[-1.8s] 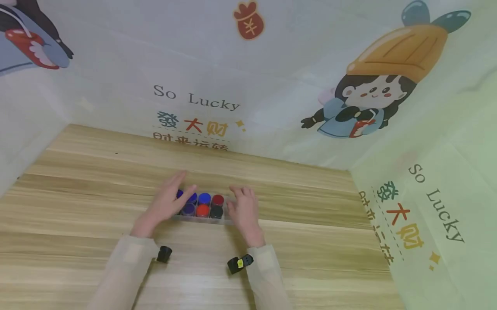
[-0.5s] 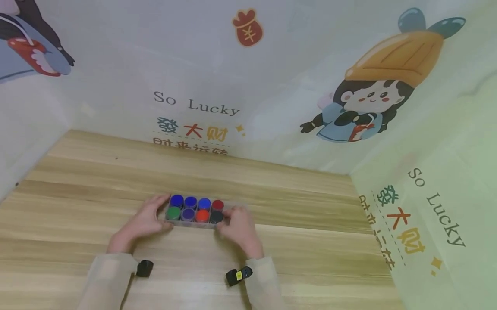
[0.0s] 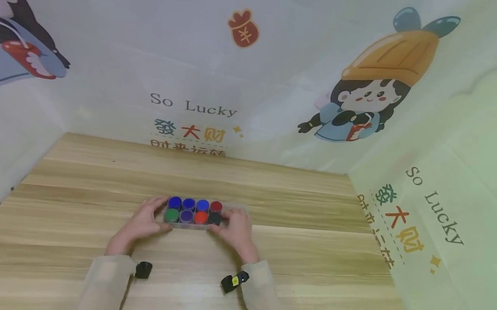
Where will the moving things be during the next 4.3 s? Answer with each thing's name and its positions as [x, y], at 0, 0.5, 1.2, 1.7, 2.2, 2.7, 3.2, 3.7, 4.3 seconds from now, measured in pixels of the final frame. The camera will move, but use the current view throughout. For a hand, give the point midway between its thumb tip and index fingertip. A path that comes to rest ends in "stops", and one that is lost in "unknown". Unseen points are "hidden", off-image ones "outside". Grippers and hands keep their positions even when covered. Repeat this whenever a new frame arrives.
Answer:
black paint pot: [214, 221] [214, 221] [226, 209] [231, 196] [231, 187] [228, 190] [223, 193] [223, 193] [221, 196]
black round lid: [214, 218] [214, 217] [226, 204] [231, 191] [232, 181] [227, 184] [223, 187] stops
left hand: [171, 207] [172, 207] [171, 206] [182, 191] [217, 176] [224, 180] [220, 185] [222, 186] [218, 190]
right hand: [211, 216] [212, 215] [221, 206] [225, 193] [224, 185] [221, 189] [217, 190] [217, 192] [215, 195]

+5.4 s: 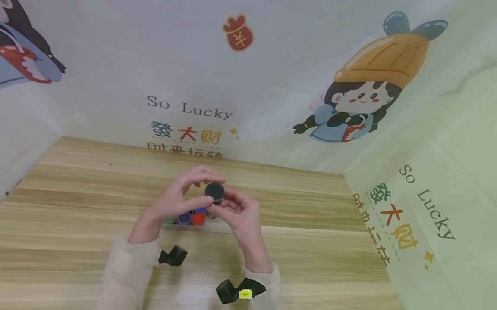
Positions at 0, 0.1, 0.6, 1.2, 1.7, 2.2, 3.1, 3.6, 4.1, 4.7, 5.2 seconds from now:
black paint pot: [216, 197] [216, 197] [216, 198] [214, 199] [213, 199] [214, 197] [234, 199] [263, 209] [276, 221] [276, 228] [275, 231]
black round lid: [214, 190] [215, 190] [215, 192] [213, 193] [213, 193] [215, 190] [188, 182] [153, 184] [133, 198] [127, 211] [126, 216]
left hand: [216, 189] [215, 191] [214, 192] [214, 191] [214, 194] [216, 191] [191, 182] [158, 183] [138, 197] [133, 208] [132, 212]
right hand: [210, 196] [210, 196] [210, 197] [210, 198] [209, 199] [211, 198] [228, 199] [254, 208] [266, 217] [267, 224] [266, 226]

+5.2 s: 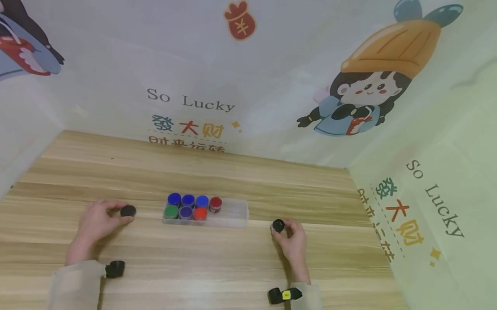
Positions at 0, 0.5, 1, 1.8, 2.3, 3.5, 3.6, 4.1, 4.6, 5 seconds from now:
dark red paint pot: [215, 206] [215, 206] [215, 206] [215, 206] [215, 206] [215, 206] [215, 206] [219, 206] [223, 198] [223, 194]
dark red round lid: [216, 201] [216, 201] [216, 201] [216, 201] [216, 201] [215, 202] [215, 202] [218, 202] [222, 193] [223, 188]
left hand: [134, 207] [134, 205] [149, 201] [170, 203] [172, 203] [172, 203] [172, 203] [172, 202] [189, 189] [211, 185]
right hand: [268, 221] [270, 220] [261, 206] [209, 212] [203, 212] [212, 204] [212, 204] [214, 203] [217, 196] [217, 192]

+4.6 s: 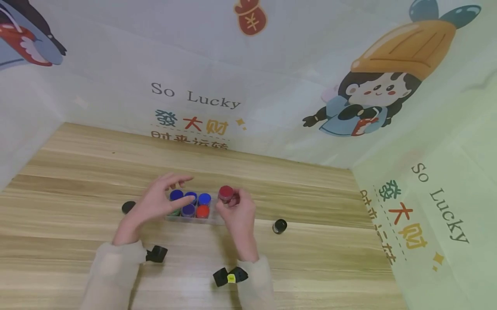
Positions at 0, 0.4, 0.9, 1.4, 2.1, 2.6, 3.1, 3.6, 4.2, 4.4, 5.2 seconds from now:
dark red paint pot: [226, 196] [228, 194] [224, 200] [220, 202] [217, 202] [215, 204] [212, 207] stops
dark red round lid: [226, 191] [228, 188] [223, 193] [219, 195] [215, 196] [213, 198] [210, 201] stops
left hand: [192, 187] [216, 184] [221, 194] [216, 198] [212, 197] [211, 198] [213, 199] [211, 199] [211, 201] stops
right hand: [221, 194] [221, 192] [219, 197] [214, 201] [211, 201] [209, 202] [208, 205] stops

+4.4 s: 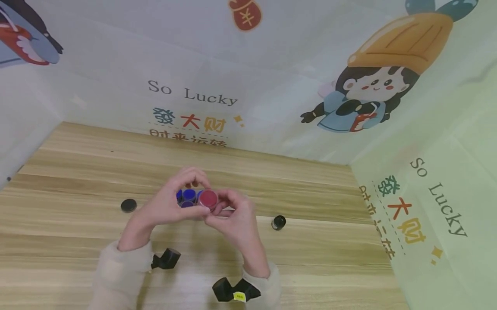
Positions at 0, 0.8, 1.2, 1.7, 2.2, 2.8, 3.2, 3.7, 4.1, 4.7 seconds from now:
dark red paint pot: [210, 205] [208, 206] [206, 206] [206, 207] [208, 207] [239, 209] [266, 225] [282, 239] [280, 246] [279, 247]
dark red round lid: [208, 199] [206, 200] [204, 201] [204, 201] [201, 194] [154, 191] [127, 204] [108, 221] [109, 226] [106, 230]
left hand: [208, 197] [206, 200] [205, 202] [205, 201] [201, 195] [158, 191] [134, 202] [115, 218] [115, 223] [113, 226]
right hand: [205, 202] [204, 204] [202, 205] [203, 205] [203, 204] [234, 208] [257, 222] [272, 237] [271, 242] [270, 243]

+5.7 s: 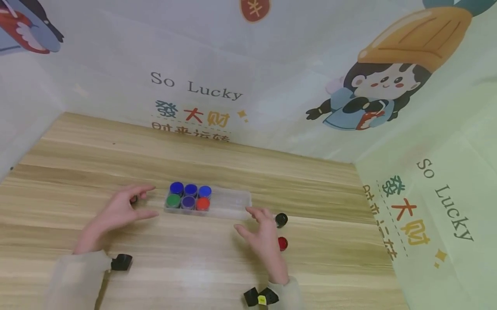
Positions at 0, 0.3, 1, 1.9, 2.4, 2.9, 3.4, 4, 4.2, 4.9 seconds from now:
orange paint pot with lid: [203, 204] [203, 204] [203, 204] [201, 205] [202, 203] [212, 196] [223, 186] [227, 184] [227, 185] [223, 188]
left hand: [158, 197] [169, 195] [172, 194] [172, 194] [171, 194] [178, 186] [201, 180] [221, 179] [223, 179] [219, 188]
right hand: [236, 212] [218, 205] [201, 204] [199, 203] [200, 201] [208, 195] [217, 187] [221, 186] [221, 187] [219, 191]

